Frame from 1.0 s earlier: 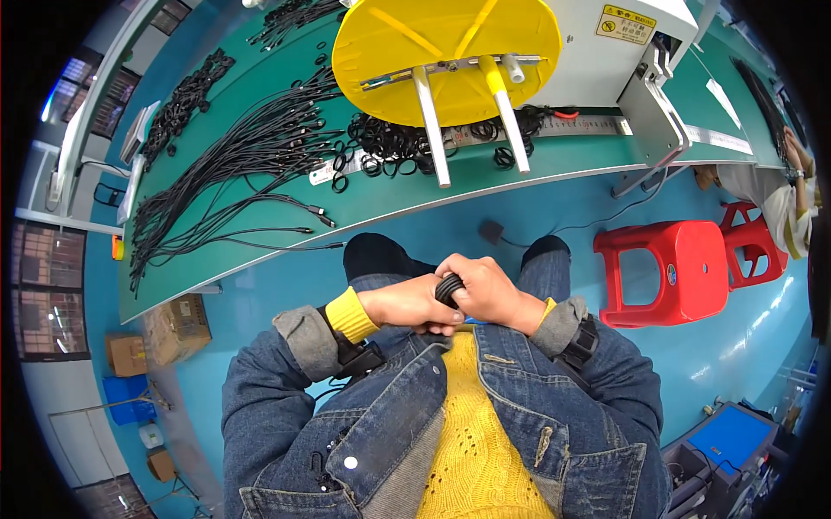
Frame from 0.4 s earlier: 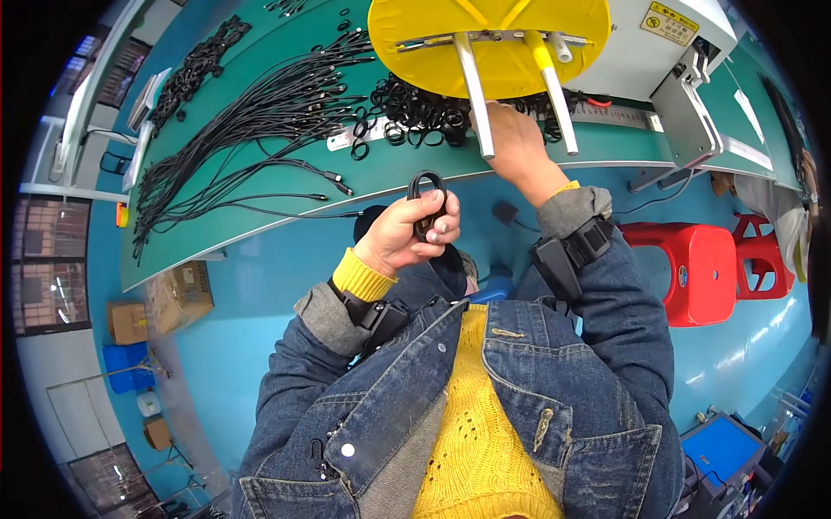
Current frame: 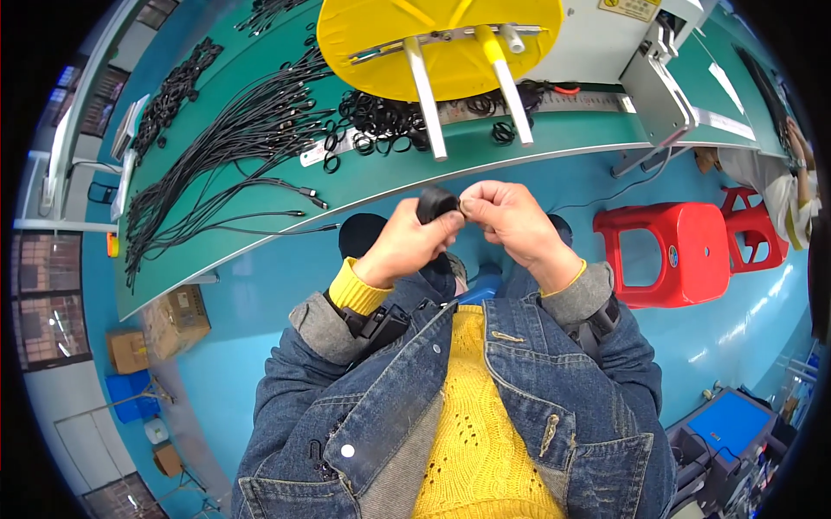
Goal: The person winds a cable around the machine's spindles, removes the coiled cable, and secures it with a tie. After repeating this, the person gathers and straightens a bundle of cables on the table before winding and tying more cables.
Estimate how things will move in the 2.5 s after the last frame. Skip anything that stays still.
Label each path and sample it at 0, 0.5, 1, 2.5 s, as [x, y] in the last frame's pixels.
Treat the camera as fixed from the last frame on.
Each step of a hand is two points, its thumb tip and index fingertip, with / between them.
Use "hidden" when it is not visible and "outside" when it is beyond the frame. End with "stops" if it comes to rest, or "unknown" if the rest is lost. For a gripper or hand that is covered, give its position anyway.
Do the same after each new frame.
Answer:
coiled black cable: [436, 206] [444, 223] [452, 226] hidden
small black elastic tie: [461, 208] [486, 218] hidden hidden
left hand: [457, 213]/[458, 218] [467, 240]/[460, 238] [469, 245]/[464, 207] [270, 244]/[265, 237]
right hand: [465, 203]/[463, 217] [485, 238]/[478, 213] [462, 239]/[461, 219] [462, 257]/[469, 250]

